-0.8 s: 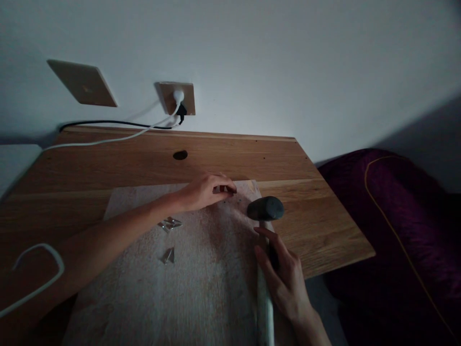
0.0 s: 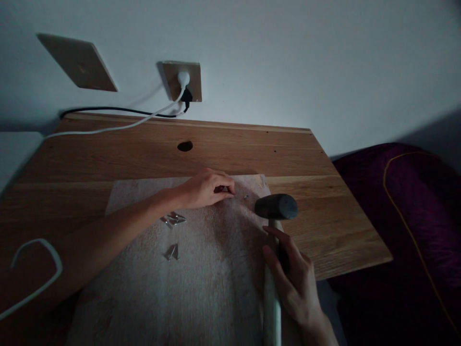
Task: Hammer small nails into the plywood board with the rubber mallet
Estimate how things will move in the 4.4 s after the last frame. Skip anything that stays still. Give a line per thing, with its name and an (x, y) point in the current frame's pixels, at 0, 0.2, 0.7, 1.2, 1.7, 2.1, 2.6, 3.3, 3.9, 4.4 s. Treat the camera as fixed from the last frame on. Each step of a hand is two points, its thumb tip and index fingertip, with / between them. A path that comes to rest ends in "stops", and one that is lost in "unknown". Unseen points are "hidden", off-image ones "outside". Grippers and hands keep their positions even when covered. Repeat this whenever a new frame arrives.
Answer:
left hand: (231, 195)/(230, 198) (231, 195)/(230, 199) (232, 199)/(236, 198) (234, 198)/(229, 198) (233, 199)/(229, 198) (234, 214)/(239, 186) (232, 198)/(230, 199) (234, 206)/(235, 185) (179, 218)/(178, 216) (179, 213)/(180, 219)
right hand: (267, 245)/(261, 231) (269, 246)/(261, 232) (268, 245)/(263, 232) (266, 245)/(279, 227) (271, 256)/(269, 237) (257, 253)/(249, 227) (257, 245)/(254, 231) (259, 248)/(260, 233) (267, 242)/(265, 257) (268, 241)/(266, 252)

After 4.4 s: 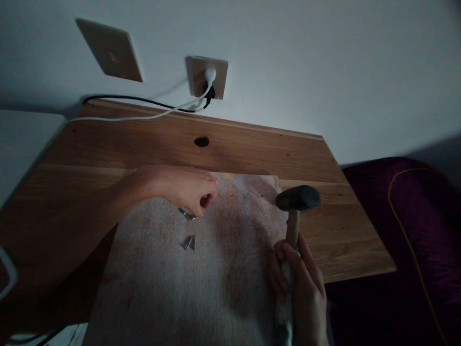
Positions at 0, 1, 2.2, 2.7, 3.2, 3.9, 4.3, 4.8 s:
small silver nail: hidden (236, 197) (227, 195) (226, 192) (230, 190) (233, 192) stops
left hand: (196, 206)/(198, 212) (234, 202)/(233, 201) (224, 193)/(234, 198) (223, 194)/(233, 198) (227, 191)/(235, 196) (231, 191)/(235, 196) stops

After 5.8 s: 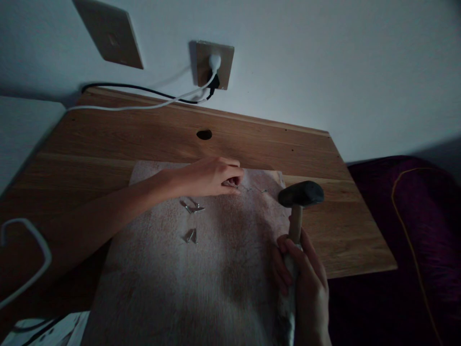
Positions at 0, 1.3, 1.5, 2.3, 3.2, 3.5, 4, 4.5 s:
black rubber mallet with wooden handle: (294, 237) (294, 238) (294, 238) (296, 241) (264, 233) (253, 231) (270, 235) (273, 235)
left hand: (238, 192)/(235, 189) (237, 192)/(236, 188) (237, 193)/(234, 190) (235, 193)/(238, 188) (237, 193)/(236, 192) (234, 205)/(249, 179) (202, 208)/(208, 196) (198, 207)/(201, 208)
right hand: (286, 236)/(284, 239) (286, 236)/(284, 245) (286, 236)/(285, 244) (284, 241)/(282, 240) (257, 235)/(253, 225) (247, 237)/(242, 225) (261, 240)/(258, 228) (264, 238)/(263, 227)

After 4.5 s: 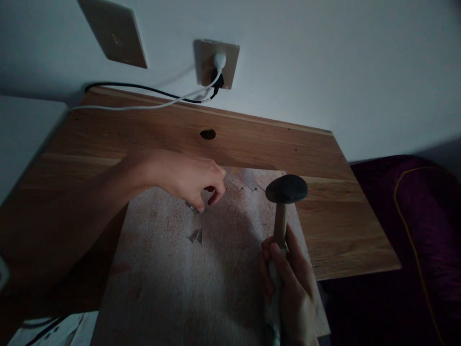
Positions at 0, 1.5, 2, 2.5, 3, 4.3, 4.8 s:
black rubber mallet with wooden handle: (279, 235) (279, 236) (284, 237) (251, 232) (248, 233) (287, 241) (283, 240)
left hand: (203, 207)/(207, 209) (224, 185)/(226, 192) (222, 185)/(225, 191) (225, 190)/(224, 191) (223, 190)/(221, 189) (219, 184)/(226, 190) (227, 181)/(230, 188)
right hand: (271, 238)/(269, 228) (270, 240)/(266, 231) (276, 240)/(271, 242) (243, 241)/(239, 219) (242, 242)/(234, 222) (297, 256)/(263, 247) (289, 251)/(262, 227)

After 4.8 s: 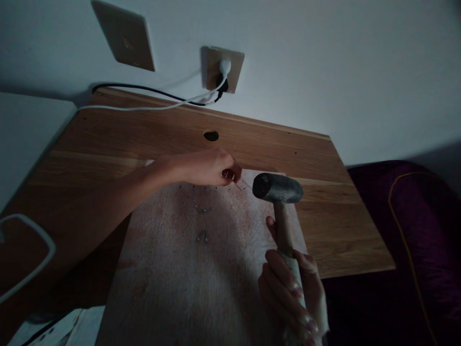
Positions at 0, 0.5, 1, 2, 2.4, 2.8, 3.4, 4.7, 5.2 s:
black rubber mallet with wooden handle: (284, 238) (286, 240) (290, 242) (274, 232) (268, 231) (264, 232) (260, 235) (249, 231) (259, 231)
left hand: (230, 181)/(233, 188) (230, 181)/(231, 187) (228, 182)/(230, 187) (232, 193)/(229, 189) (234, 195)/(231, 188) (232, 195)/(231, 186) (232, 196)/(232, 190) (227, 202)/(239, 186) (229, 199)/(234, 183)
right hand: (290, 248)/(264, 226) (294, 248)/(269, 216) (299, 249)/(273, 221) (272, 231)/(269, 203) (265, 232)/(253, 214) (259, 238)/(249, 220) (255, 241)/(247, 221) (246, 244)/(244, 217) (251, 237)/(247, 217)

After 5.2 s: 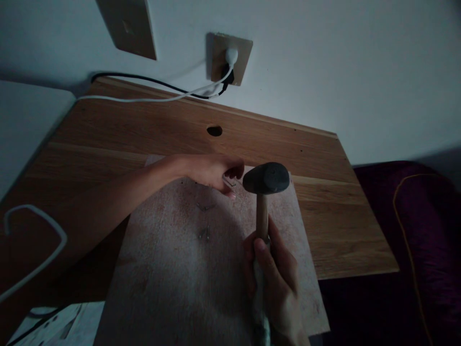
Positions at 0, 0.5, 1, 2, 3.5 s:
black rubber mallet with wooden handle: (262, 231) (289, 239) (266, 252) stops
small silver nail: hidden hidden (215, 198) (218, 183) (220, 182)
left hand: (232, 197)/(237, 181) (226, 198)/(224, 192) (210, 196)/(209, 198) (216, 186)/(217, 192) (219, 180)/(218, 185)
right hand: (254, 237)/(250, 216) (282, 249)/(271, 228) (265, 271)/(265, 246) stops

